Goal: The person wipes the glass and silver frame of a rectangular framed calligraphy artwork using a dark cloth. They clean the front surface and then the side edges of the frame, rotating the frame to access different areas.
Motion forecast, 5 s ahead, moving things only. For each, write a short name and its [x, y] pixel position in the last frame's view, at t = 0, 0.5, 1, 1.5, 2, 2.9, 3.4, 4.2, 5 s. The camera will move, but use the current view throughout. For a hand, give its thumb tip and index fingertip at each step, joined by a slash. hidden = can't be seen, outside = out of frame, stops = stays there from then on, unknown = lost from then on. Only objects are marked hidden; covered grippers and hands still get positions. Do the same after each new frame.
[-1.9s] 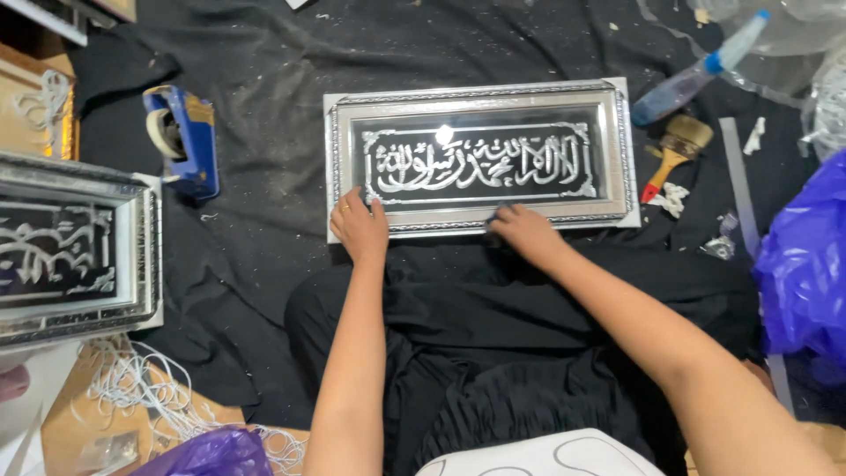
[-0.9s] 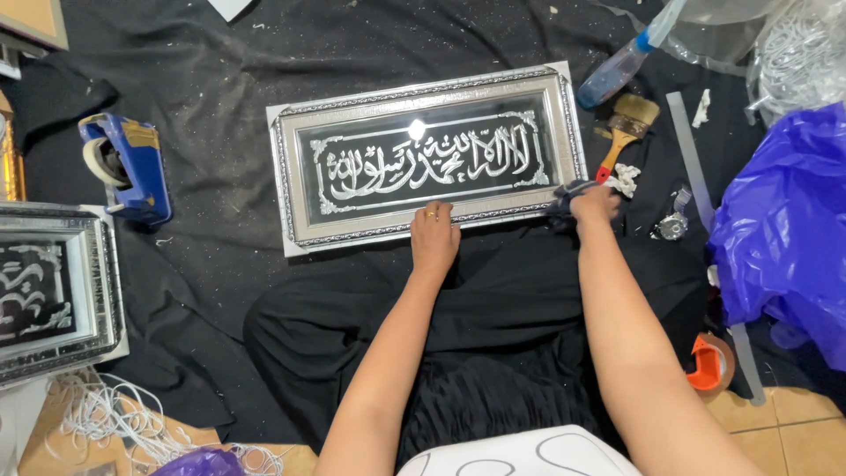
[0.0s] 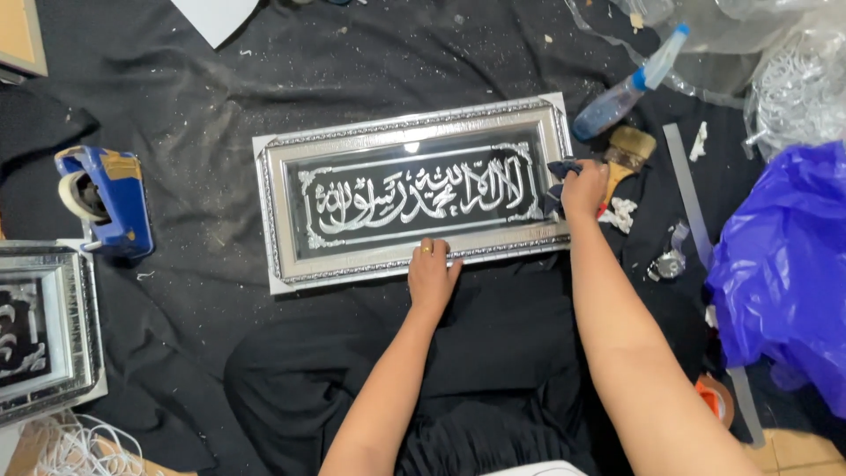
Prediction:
dark wiping cloth: [559, 182] [552, 95] [554, 150] [569, 204] [573, 214] [521, 105] [391, 129] [272, 165] [306, 270]
left hand: [459, 264]/[446, 253] [463, 260]/[445, 256] [464, 262]/[445, 257] [454, 262]/[443, 254] [467, 266]/[445, 256] [465, 250]/[446, 255] [341, 217]/[334, 215] [206, 254]/[220, 249] [207, 265]/[223, 258]
right hand: [574, 174]/[578, 166] [565, 92]/[569, 79] [570, 147]/[571, 135] [584, 203]/[582, 192] [586, 200]/[589, 192] [528, 107]/[521, 99] [393, 125]/[393, 119] [264, 183]/[262, 188] [305, 298]/[302, 294]

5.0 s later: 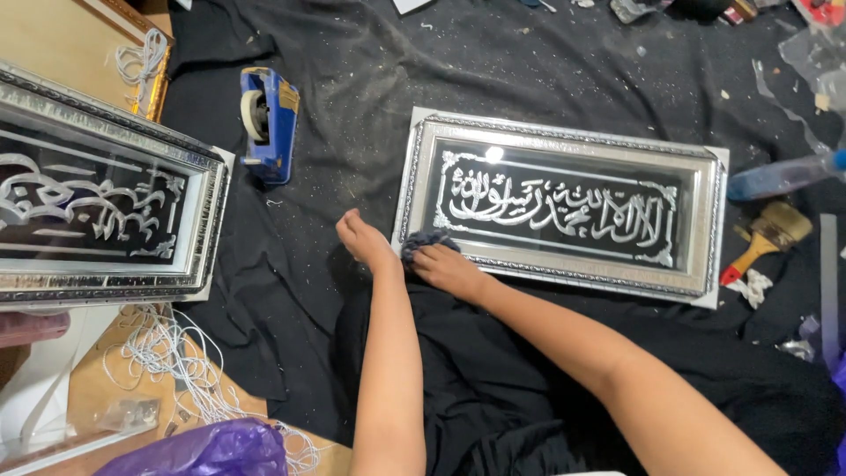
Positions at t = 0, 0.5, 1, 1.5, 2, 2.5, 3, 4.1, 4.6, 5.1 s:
dark wiping cloth: [426, 246] [522, 263] [661, 290] [725, 261] [698, 240] [703, 172] [664, 191] [462, 152] [455, 180] [650, 192]
left hand: [346, 214]/[356, 211] [386, 212]/[386, 215] [558, 239]/[553, 236] [569, 273]/[563, 268] [584, 286]/[575, 277] [581, 286]/[573, 274] [594, 278]/[579, 273] [477, 172]/[461, 145] [478, 197]/[454, 171] [665, 224]/[674, 189]
right hand: [417, 271]/[415, 267] [518, 282]/[513, 278] [668, 292]/[658, 301] [736, 268]/[737, 259] [707, 246]/[706, 235] [719, 172]/[721, 166] [682, 189]/[689, 182] [677, 227]/[666, 223] [672, 209]/[659, 204] [689, 205]/[675, 201]

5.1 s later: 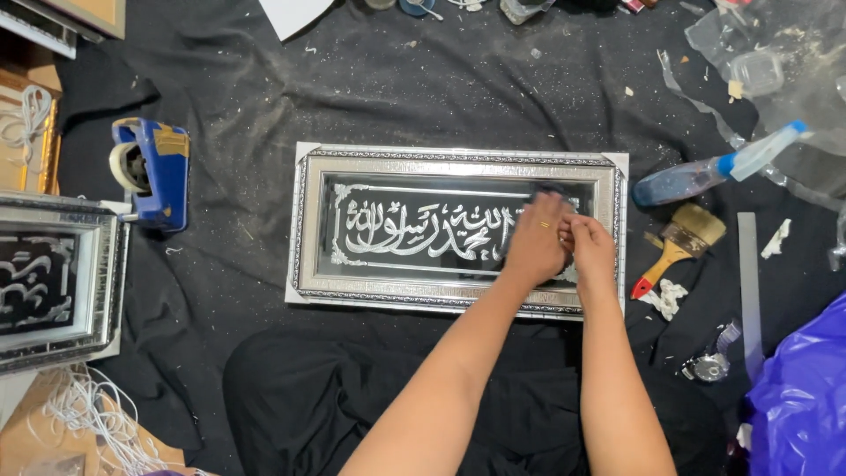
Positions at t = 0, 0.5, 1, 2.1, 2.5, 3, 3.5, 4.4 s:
dark wiping cloth: [545, 205] [336, 203] [533, 260] [532, 255] [442, 258] [413, 237] [569, 266] [484, 224]
left hand: [563, 238]/[567, 201] [348, 222]/[335, 196] [583, 281]/[571, 247] [549, 270]/[556, 267] [457, 263]/[451, 257] [431, 240]/[424, 240] [573, 286]/[592, 278] [495, 249]/[498, 238]
right hand: [575, 220]/[564, 215] [576, 220]/[567, 213] [579, 222]/[568, 215] [578, 220]/[571, 212] [587, 222]/[580, 215] [678, 224]/[674, 216] [648, 224]/[645, 222] [624, 214]/[622, 214]

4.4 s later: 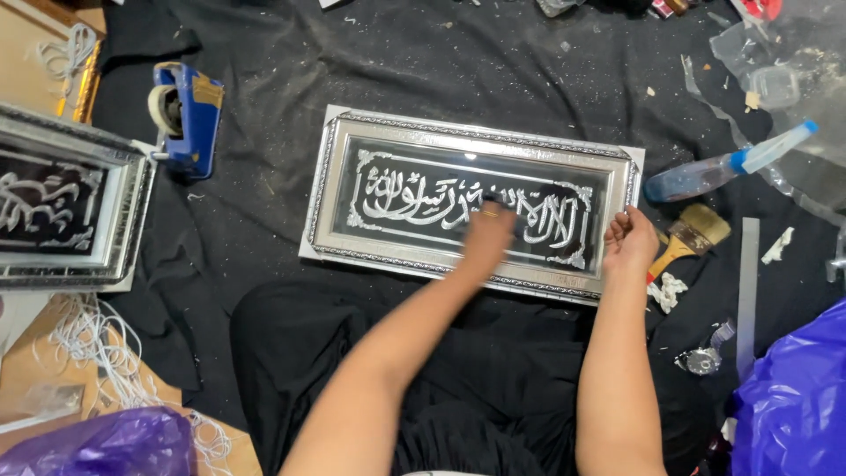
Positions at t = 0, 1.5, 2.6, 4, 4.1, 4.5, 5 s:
dark wiping cloth: [496, 205] [561, 180] [474, 207] [485, 213] [546, 242] [420, 214] [527, 227]
left hand: [503, 230]/[508, 220] [559, 193]/[572, 186] [471, 227]/[481, 226] [494, 227]/[497, 224] [565, 261]/[565, 262] [415, 242]/[426, 235] [540, 245]/[540, 241]
right hand: [632, 209]/[630, 209] [631, 220]/[626, 214] [631, 237]/[649, 236] [609, 224]/[640, 230] [613, 221]/[642, 228] [618, 221]/[642, 225] [603, 216]/[643, 224]

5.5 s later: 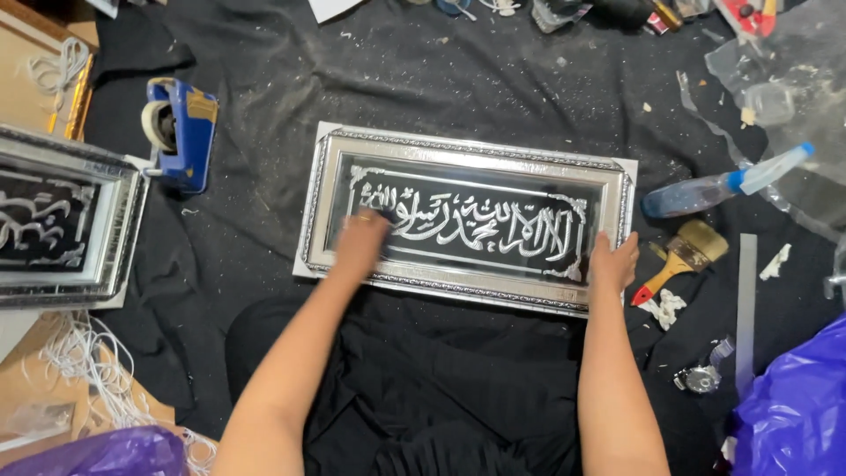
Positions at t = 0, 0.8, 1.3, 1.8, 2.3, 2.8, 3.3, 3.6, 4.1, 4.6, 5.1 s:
dark wiping cloth: [377, 219] [502, 222] [454, 187] [438, 179] [583, 189] [390, 175] [486, 208] [564, 240] [350, 232] [460, 236] [586, 240]
left hand: [384, 229]/[383, 228] [511, 246]/[516, 225] [492, 202]/[465, 183] [458, 201]/[446, 172] [617, 226]/[604, 196] [407, 198]/[406, 173] [529, 232]/[504, 208] [569, 266]/[578, 259] [335, 247]/[350, 233] [460, 260]/[471, 253] [589, 259]/[591, 262]
right hand: [603, 234]/[635, 234] [607, 234]/[639, 234] [601, 231]/[637, 235] [601, 231]/[637, 235] [624, 227]/[637, 233] [614, 232]/[634, 233] [638, 228]/[634, 229] stops

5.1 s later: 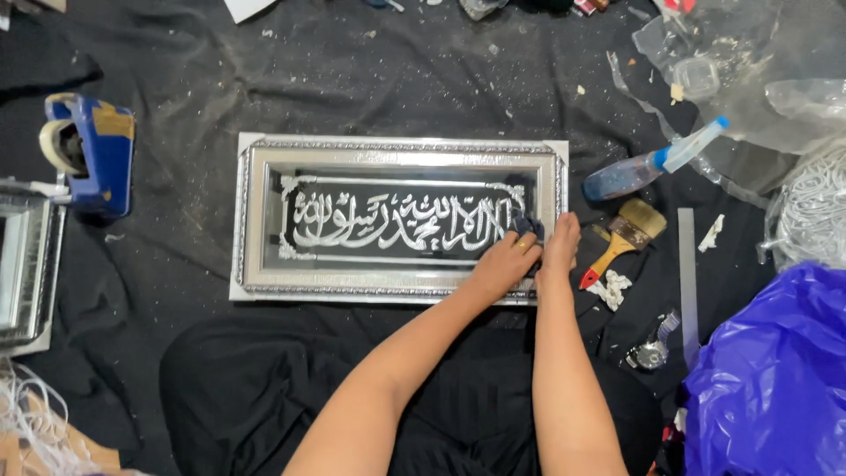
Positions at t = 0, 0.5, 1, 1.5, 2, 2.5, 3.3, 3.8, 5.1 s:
dark wiping cloth: [526, 231] [506, 205] [467, 173] [419, 184] [390, 240] [359, 247] [301, 241] [294, 211] [421, 305]
silver-framed calligraphy artwork: [403, 218] [406, 221] [405, 220] [406, 221] [408, 219] [410, 220] [414, 220] [411, 218] [388, 267]
left hand: [530, 250]/[532, 253] [513, 227]/[518, 222] [481, 210]/[478, 178] [441, 220]/[429, 182] [401, 281]/[402, 241] [373, 298]/[370, 255] [323, 271]/[303, 239] [310, 237]/[300, 202] [371, 276]/[376, 268]
right hand: [571, 212]/[574, 212] [563, 212]/[572, 214] [558, 212]/[572, 214] [553, 211]/[573, 213] [553, 210]/[573, 213] [550, 211]/[573, 213] [551, 212]/[575, 214] [550, 213]/[575, 213] [430, 304]/[446, 270]

